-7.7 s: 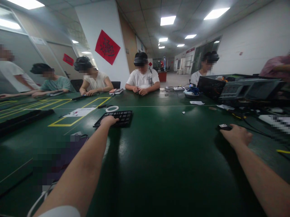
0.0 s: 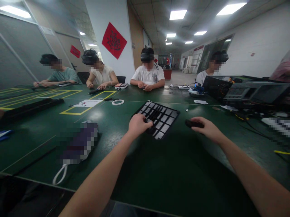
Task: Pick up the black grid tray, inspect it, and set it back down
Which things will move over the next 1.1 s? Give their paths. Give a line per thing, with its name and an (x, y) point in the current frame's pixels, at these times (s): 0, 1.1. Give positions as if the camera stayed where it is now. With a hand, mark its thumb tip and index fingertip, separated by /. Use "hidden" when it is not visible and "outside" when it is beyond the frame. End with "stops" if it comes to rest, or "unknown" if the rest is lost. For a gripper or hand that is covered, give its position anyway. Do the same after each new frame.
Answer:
black grid tray: (155, 119) (122, 113)
left hand: (151, 122)/(146, 123) (127, 114)/(120, 114)

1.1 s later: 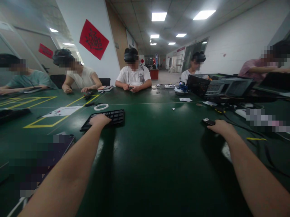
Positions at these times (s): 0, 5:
black grid tray: (105, 119) (160, 134)
left hand: (112, 120)/(103, 121) (151, 138)/(145, 135)

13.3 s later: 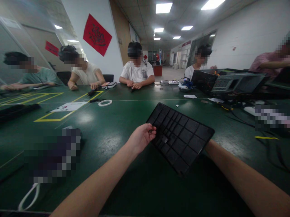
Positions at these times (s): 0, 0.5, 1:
black grid tray: (180, 136) (177, 137) (159, 126)
left hand: (154, 129)/(152, 128) (164, 148)/(165, 137) (151, 135)/(151, 129)

